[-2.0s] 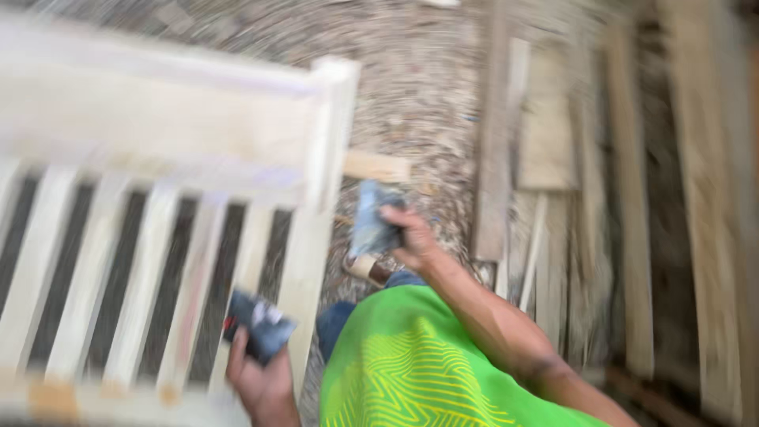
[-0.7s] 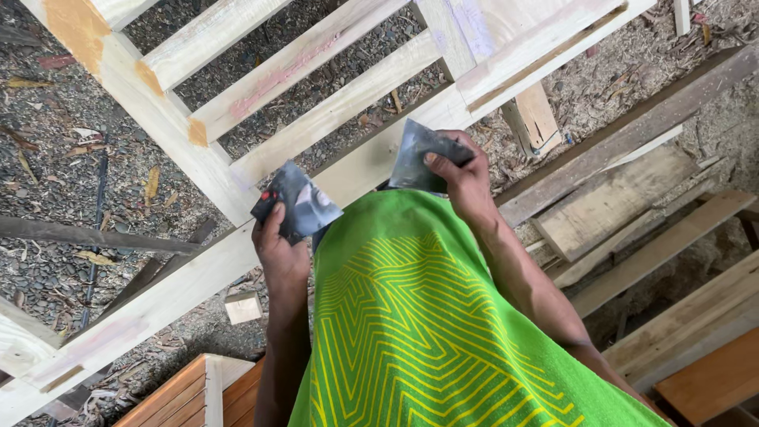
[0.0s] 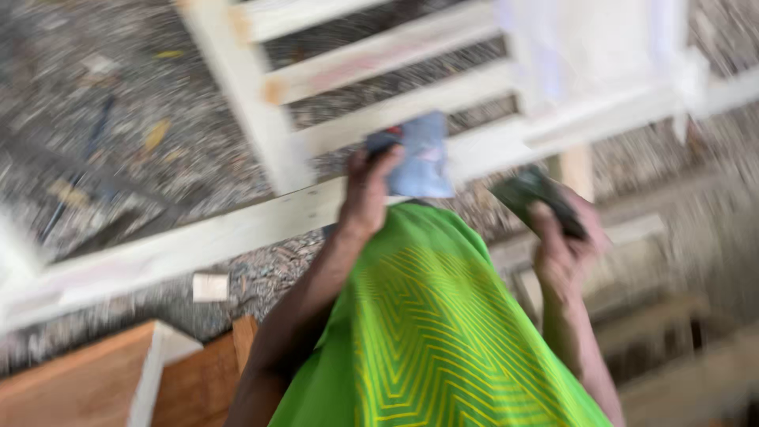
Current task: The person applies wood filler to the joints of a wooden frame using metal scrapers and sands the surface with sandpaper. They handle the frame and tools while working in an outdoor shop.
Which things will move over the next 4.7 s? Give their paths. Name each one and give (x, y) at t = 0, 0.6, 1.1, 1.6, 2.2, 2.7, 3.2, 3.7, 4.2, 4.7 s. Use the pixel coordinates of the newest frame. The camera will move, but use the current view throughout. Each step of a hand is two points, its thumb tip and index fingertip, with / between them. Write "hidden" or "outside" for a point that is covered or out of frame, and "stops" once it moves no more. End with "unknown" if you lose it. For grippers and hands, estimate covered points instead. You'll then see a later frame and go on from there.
metal scraper with red dab and pink filler: (410, 157) (176, 309) (51, 396) outside (42, 376) (44, 388) outside outside outside outside
plain metal scraper with black grip: (534, 202) (284, 247) (57, 369) (25, 307) outside outside outside outside (24, 279) outside
left hand: (396, 154)/(401, 141) (159, 322)/(164, 303) (42, 410)/(52, 387) outside/(1, 392) (41, 395)/(47, 390) (35, 412)/(42, 397) outside outside outside outside
right hand: (541, 207)/(555, 185) (289, 250)/(269, 245) (121, 376)/(60, 400) (55, 300)/(26, 328) (12, 255)/outside outside outside (10, 335)/outside (56, 303)/(20, 301) outside

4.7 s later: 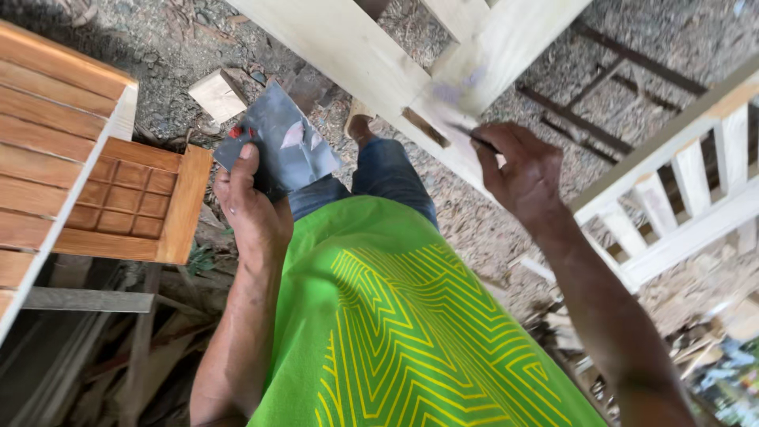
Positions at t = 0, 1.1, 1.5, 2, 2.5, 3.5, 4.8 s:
metal scraper with red dab and pink filler: (277, 142) (335, 165) (336, 169) (411, 147) (458, 112) (358, 106) (342, 163)
plain metal scraper with black grip: (472, 135) (466, 100) (502, 99) (561, 79) (534, 125) (504, 85) (492, 97)
left hand: (246, 149)/(253, 139) (311, 176)/(315, 167) (312, 184)/(316, 176) (391, 150)/(398, 136) (434, 115)/(446, 104) (338, 120)/(344, 109) (322, 178)/(327, 172)
right hand: (480, 138)/(480, 131) (472, 91)/(484, 90) (504, 92)/(515, 92) (570, 88)/(592, 96) (531, 128)/(524, 119) (516, 94)/(482, 87) (505, 134)/(474, 130)

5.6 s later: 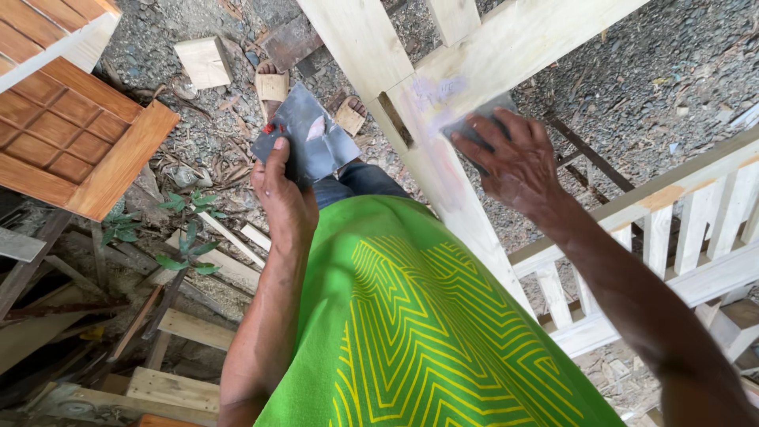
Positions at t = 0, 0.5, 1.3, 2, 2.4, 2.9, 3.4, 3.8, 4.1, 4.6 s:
metal scraper with red dab and pink filler: (305, 136) (378, 128) (442, 107) (396, 39) (433, 78) (433, 67) (345, 21) (339, 40) (334, 52) (328, 72)
plain metal scraper with black grip: (482, 129) (472, 148) (526, 120) (508, 122) (512, 106) (542, 89) (510, 55) (500, 51) (499, 46) (504, 45)
left hand: (280, 143)/(288, 134) (357, 126)/(363, 110) (435, 103)/(441, 94) (377, 39)/(390, 32) (408, 73)/(418, 65) (424, 67)/(431, 76) (321, 21)/(331, 8) (316, 40)/(325, 32) (309, 56)/(313, 48) (301, 80)/(305, 63)
right hand: (486, 174)/(458, 137) (471, 161)/(473, 129) (514, 161)/(488, 142) (506, 158)/(481, 134) (508, 128)/(514, 86) (536, 136)/(513, 120) (500, 88)/(482, 72) (496, 89)/(472, 76) (493, 88)/(470, 74) (496, 87)/(474, 67)

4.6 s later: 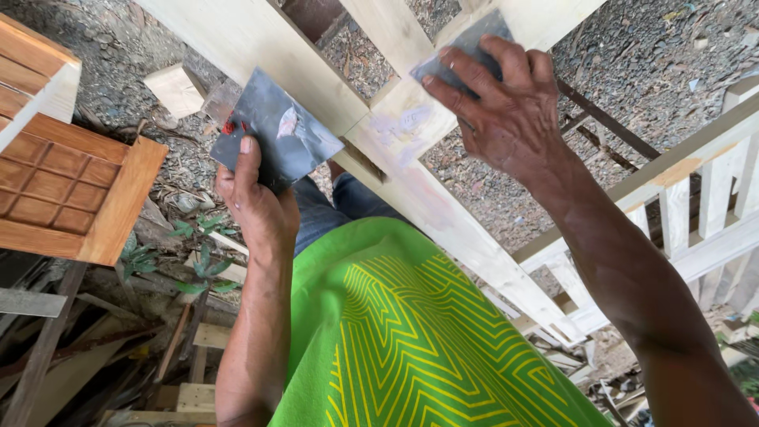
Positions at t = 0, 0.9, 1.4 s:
plain metal scraper with black grip: (465, 58) (462, 79) (423, 83)
right hand: (465, 103)/(435, 88) (450, 119)/(430, 89) (423, 121)/(416, 76)

